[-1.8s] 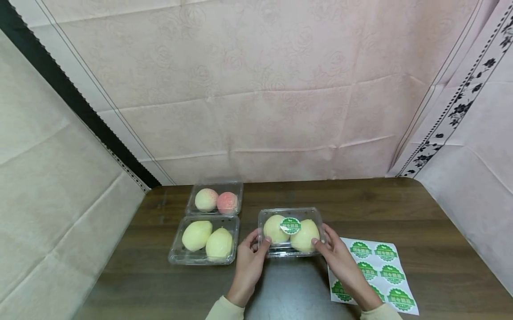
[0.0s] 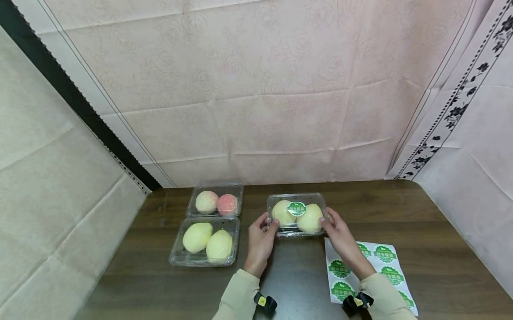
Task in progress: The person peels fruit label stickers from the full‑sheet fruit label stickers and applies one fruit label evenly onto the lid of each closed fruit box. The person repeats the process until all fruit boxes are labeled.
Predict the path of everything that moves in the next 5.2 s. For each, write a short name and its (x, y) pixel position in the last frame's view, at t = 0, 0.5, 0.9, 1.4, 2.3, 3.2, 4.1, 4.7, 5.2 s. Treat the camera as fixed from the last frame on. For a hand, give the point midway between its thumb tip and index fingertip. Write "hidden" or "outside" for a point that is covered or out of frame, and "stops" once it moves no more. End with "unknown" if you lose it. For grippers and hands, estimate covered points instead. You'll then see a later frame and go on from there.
clear plastic box of yellow pears: (297, 214) (299, 210) (302, 207) (304, 204) (310, 199) (317, 194) stops
left hand: (272, 216) (275, 213) (278, 210) (280, 206) (286, 201) (292, 198) (283, 202) (266, 215) (237, 225)
right hand: (323, 213) (325, 208) (328, 205) (328, 203) (335, 198) (342, 194) (344, 192) (319, 209) (286, 228)

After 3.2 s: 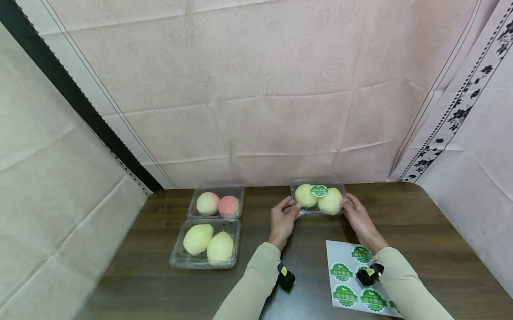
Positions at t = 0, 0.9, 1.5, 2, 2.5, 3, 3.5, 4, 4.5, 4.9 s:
left hand: (293, 200) (285, 204) (267, 217) (238, 226) (208, 229) (192, 228) stops
right hand: (344, 196) (346, 195) (320, 212) (288, 230) (257, 240) (238, 244) (235, 239) (228, 240) stops

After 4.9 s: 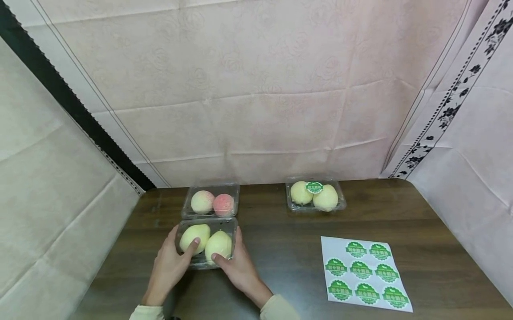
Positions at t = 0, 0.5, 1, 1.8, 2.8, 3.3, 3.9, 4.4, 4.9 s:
clear plastic box of yellow pears: (206, 243) (213, 244) (222, 246) (232, 247) (250, 246) (261, 245) (274, 243) (280, 242) (280, 242)
left hand: (186, 231) (192, 233) (200, 233) unknown
right hand: (225, 240) (233, 241) (241, 243) (252, 244) (270, 243) (281, 240) (294, 237) (300, 236) (302, 234)

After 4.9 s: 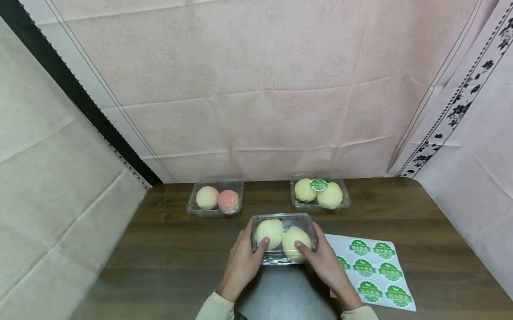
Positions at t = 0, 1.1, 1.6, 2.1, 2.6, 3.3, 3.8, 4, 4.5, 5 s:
white sheet of green fruit labels: (365, 268) (365, 268) (365, 268) (366, 268) (362, 269) (359, 262) (356, 266) (353, 266) (339, 262) (329, 259)
round green fruit label sticker: (359, 247) (359, 247) (359, 247) (359, 247) (358, 247) (358, 242) (353, 243) (349, 242) (336, 238) (326, 236)
left hand: (258, 228) (257, 228) (257, 227) (257, 227) (256, 226) (257, 226) (260, 224) (266, 225) (293, 232) (306, 239)
right hand: (305, 231) (363, 240) (369, 242) (375, 247) (371, 249) (369, 237) (367, 238) (365, 237) (353, 233) (345, 232)

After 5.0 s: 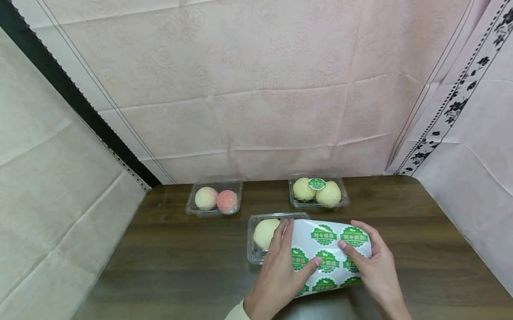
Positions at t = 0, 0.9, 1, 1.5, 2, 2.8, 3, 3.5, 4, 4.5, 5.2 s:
white sheet of green fruit labels: (327, 258) (325, 263) (323, 265) (319, 270) (314, 271) (310, 271) stops
round green fruit label sticker: (324, 235) (319, 239) (318, 241) (314, 245) (308, 246) (305, 248) (305, 248) (303, 246) stops
left hand: (304, 238) (308, 244) (308, 246) (298, 247) (305, 248) (309, 254) stops
right hand: (343, 231) (337, 244) (334, 247) (328, 251) (321, 250) (314, 249) stops

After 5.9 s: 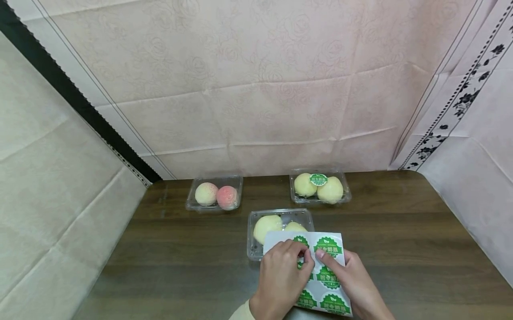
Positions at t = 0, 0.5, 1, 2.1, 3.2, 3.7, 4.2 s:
white sheet of green fruit labels: (306, 270) (306, 270) (307, 270) (310, 270) (320, 270) (330, 270) (351, 262)
round green fruit label sticker: (300, 244) (299, 246) (299, 245) (294, 245) (295, 244) (292, 241) (287, 236)
left hand: (305, 253) (303, 253) (300, 253) (292, 250) (282, 244) (278, 241) (275, 239)
right hand: (313, 249) (315, 250) (317, 249) (323, 252) (334, 253) (343, 252) (363, 245)

